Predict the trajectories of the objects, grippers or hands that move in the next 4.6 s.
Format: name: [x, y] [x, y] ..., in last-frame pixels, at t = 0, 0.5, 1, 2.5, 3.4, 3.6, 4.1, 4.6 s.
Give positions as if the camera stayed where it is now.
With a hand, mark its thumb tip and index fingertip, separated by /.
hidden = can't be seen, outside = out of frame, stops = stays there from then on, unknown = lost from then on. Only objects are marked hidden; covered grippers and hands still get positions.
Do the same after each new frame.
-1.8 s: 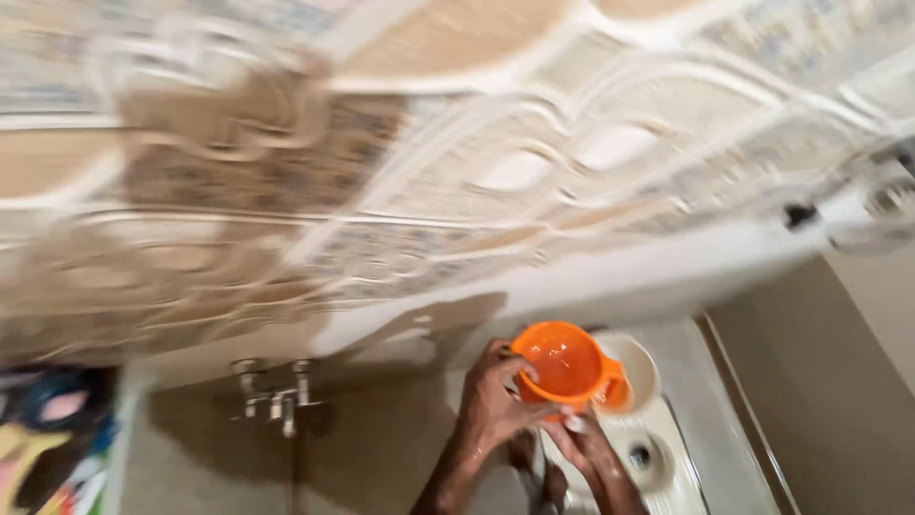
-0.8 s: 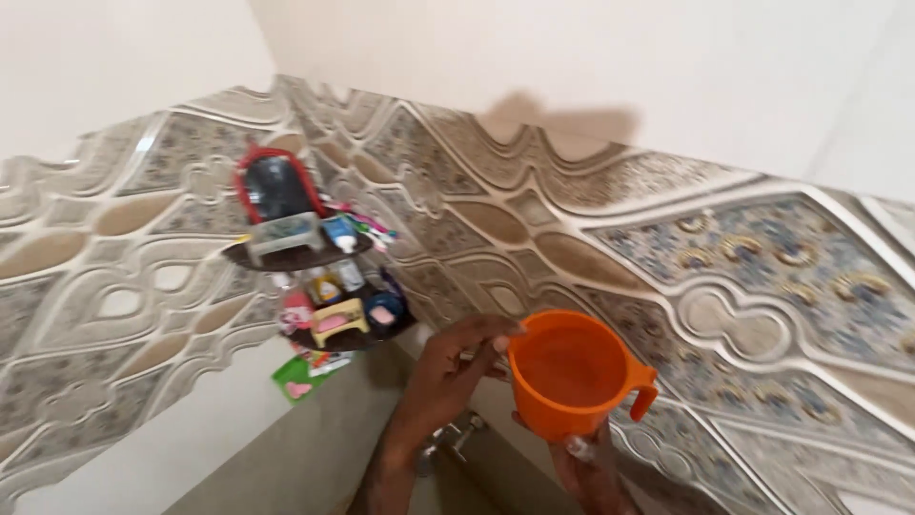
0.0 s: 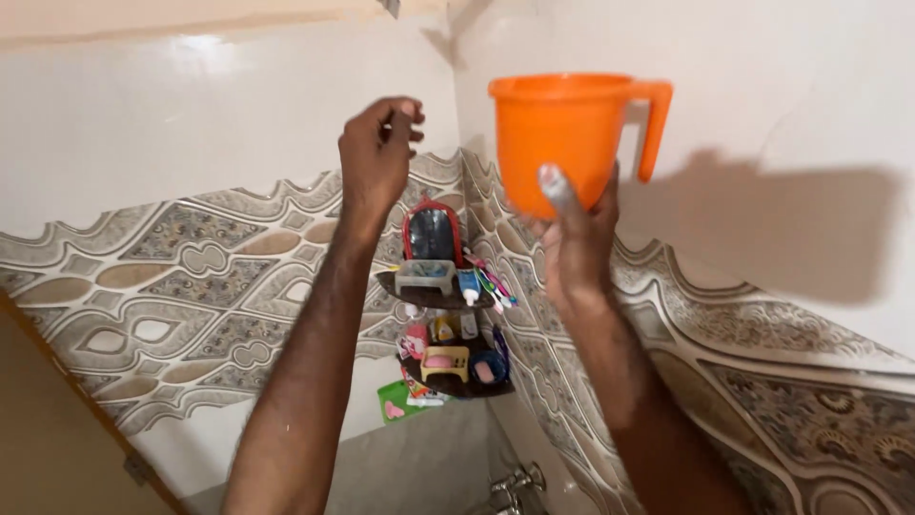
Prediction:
orange plastic mug: [560, 143] outside outside outside outside outside outside outside
left hand: [412, 106]/[423, 110] outside outside outside outside outside outside outside
right hand: [547, 175]/[583, 136] outside outside outside outside outside outside outside

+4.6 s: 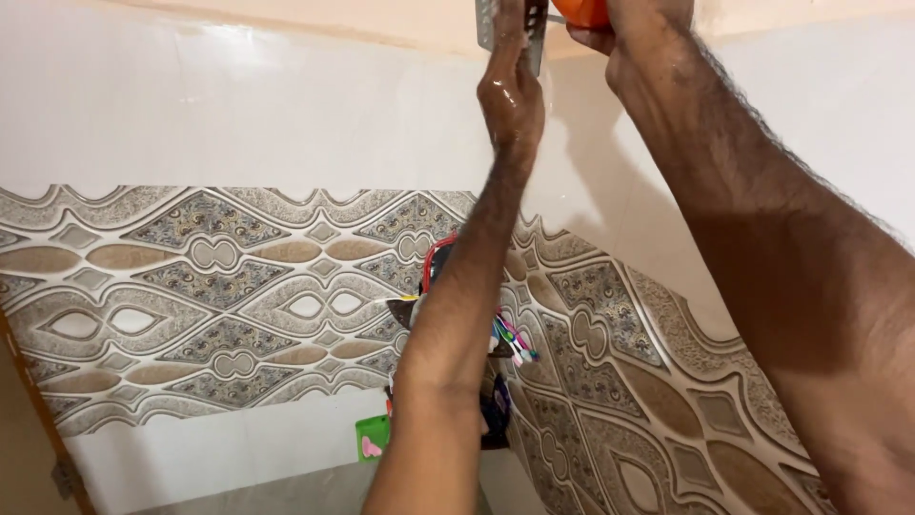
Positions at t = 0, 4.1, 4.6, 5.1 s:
orange plastic mug: [582, 11] hidden hidden [648, 25]
left hand: [528, 45]/[514, 5] [482, 32]/[482, 29] [542, 53]/[528, 70] outside/[574, 4]

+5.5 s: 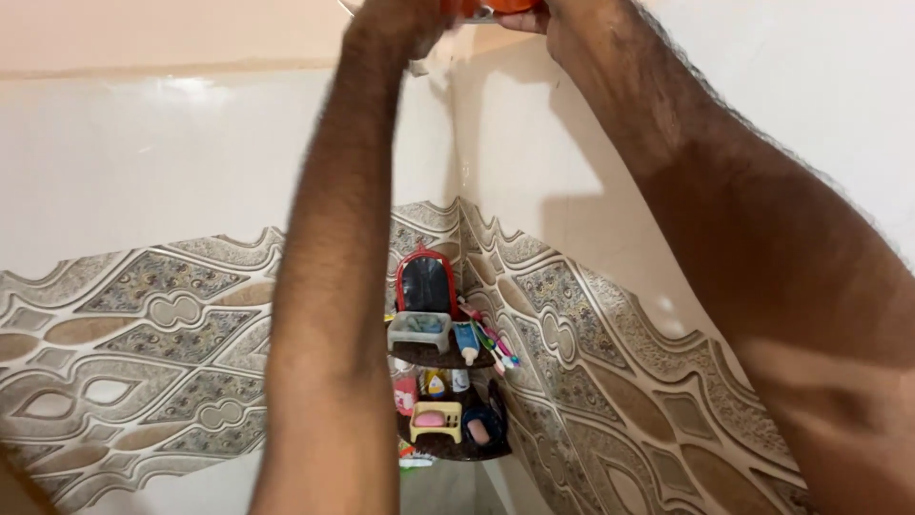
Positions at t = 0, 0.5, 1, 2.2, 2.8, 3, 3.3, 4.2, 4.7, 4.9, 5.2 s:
orange plastic mug: [512, 6] outside outside outside outside outside outside outside outside outside outside
left hand: [460, 26]/[421, 19] [457, 43]/[420, 14] [524, 4]/outside outside/[542, 24] [575, 4]/[557, 8] [579, 9]/[555, 11] [563, 24]/[558, 11] [511, 26]/[500, 23] [536, 33]/[537, 26] [491, 28]/[487, 23] [420, 29]/[420, 22]
right hand: outside outside [593, 25]/outside outside outside outside outside outside outside outside outside

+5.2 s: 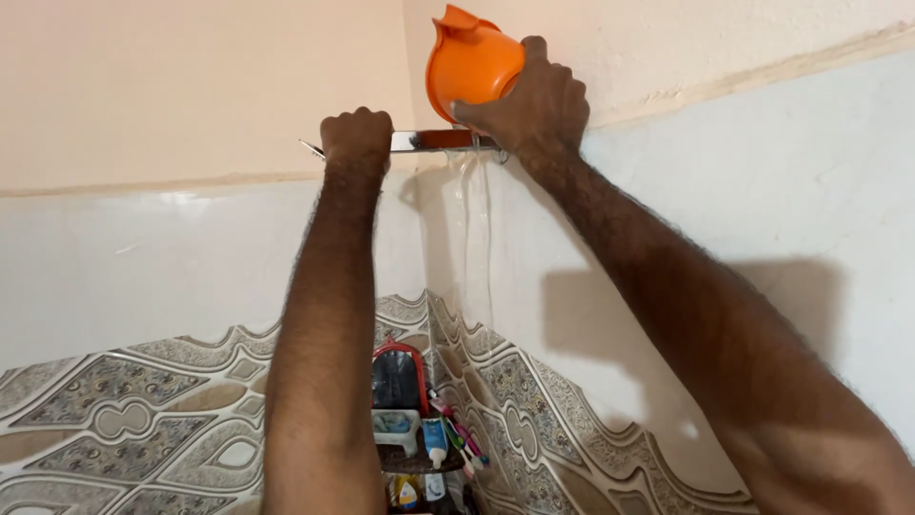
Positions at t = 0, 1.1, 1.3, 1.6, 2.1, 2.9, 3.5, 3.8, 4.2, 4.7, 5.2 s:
orange plastic mug: [473, 67] [490, 51] [498, 58] [488, 52] [482, 73] [477, 196] [453, 347] outside outside outside outside
left hand: [375, 154]/[376, 148] [444, 146]/[435, 130] [442, 160]/[417, 143] [489, 153]/[484, 128] [480, 150]/[474, 129] [326, 189]/[328, 169] [338, 421]/[320, 439] [347, 513]/outside outside outside outside
right hand: [458, 113]/[521, 56] [478, 56]/[538, 33] [483, 68]/[544, 41] [475, 87]/[549, 12] [474, 108]/[537, 37] [493, 171]/[508, 174] [466, 356]/[470, 342] outside/[448, 510] outside outside outside

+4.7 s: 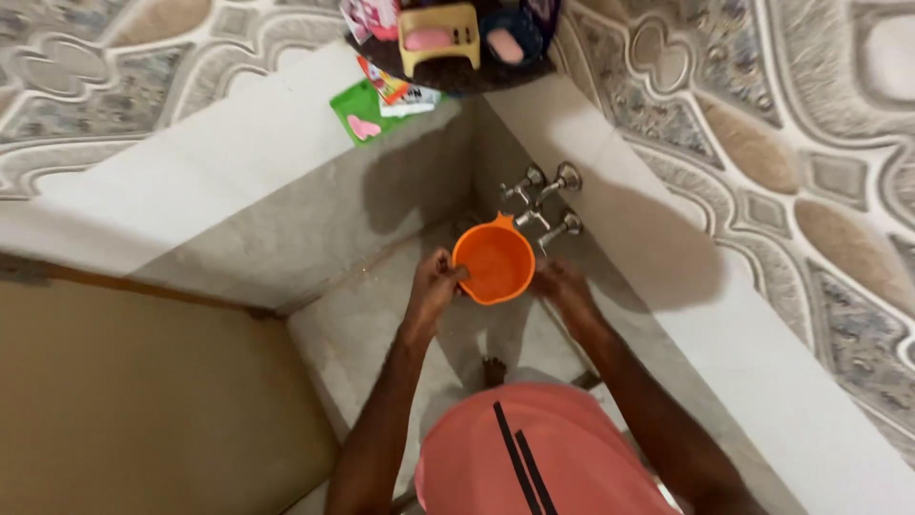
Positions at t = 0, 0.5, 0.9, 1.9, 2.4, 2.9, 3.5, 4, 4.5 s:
orange plastic mug: [493, 262] [547, 297] [550, 366] outside outside outside stops
left hand: [468, 266]/[454, 269] [528, 275]/[519, 267] [546, 337]/[544, 324] outside outside [656, 514]/outside outside [710, 511]/[732, 495] [656, 297]/[677, 272]
right hand: [546, 259]/[533, 259] [527, 278]/[529, 273] [536, 351]/[539, 352] outside outside outside outside outside [655, 301]/[677, 279]

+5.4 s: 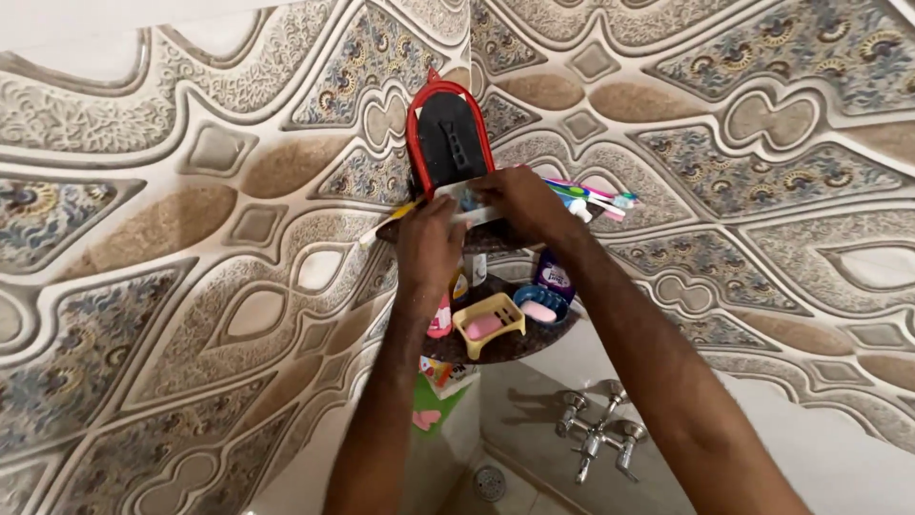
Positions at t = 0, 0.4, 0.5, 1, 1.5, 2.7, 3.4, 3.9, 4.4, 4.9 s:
blue-green scrub pad: [473, 197] [504, 163] [541, 175] [736, 425] outside outside outside outside outside outside
left hand: [465, 223]/[454, 198] [468, 225]/[452, 199] [482, 232]/[463, 205] [728, 427]/[721, 409] outside outside outside outside outside outside
right hand: [481, 196]/[470, 182] [516, 168]/[506, 157] [555, 178]/[544, 165] [761, 429]/[748, 409] outside outside outside outside outside outside

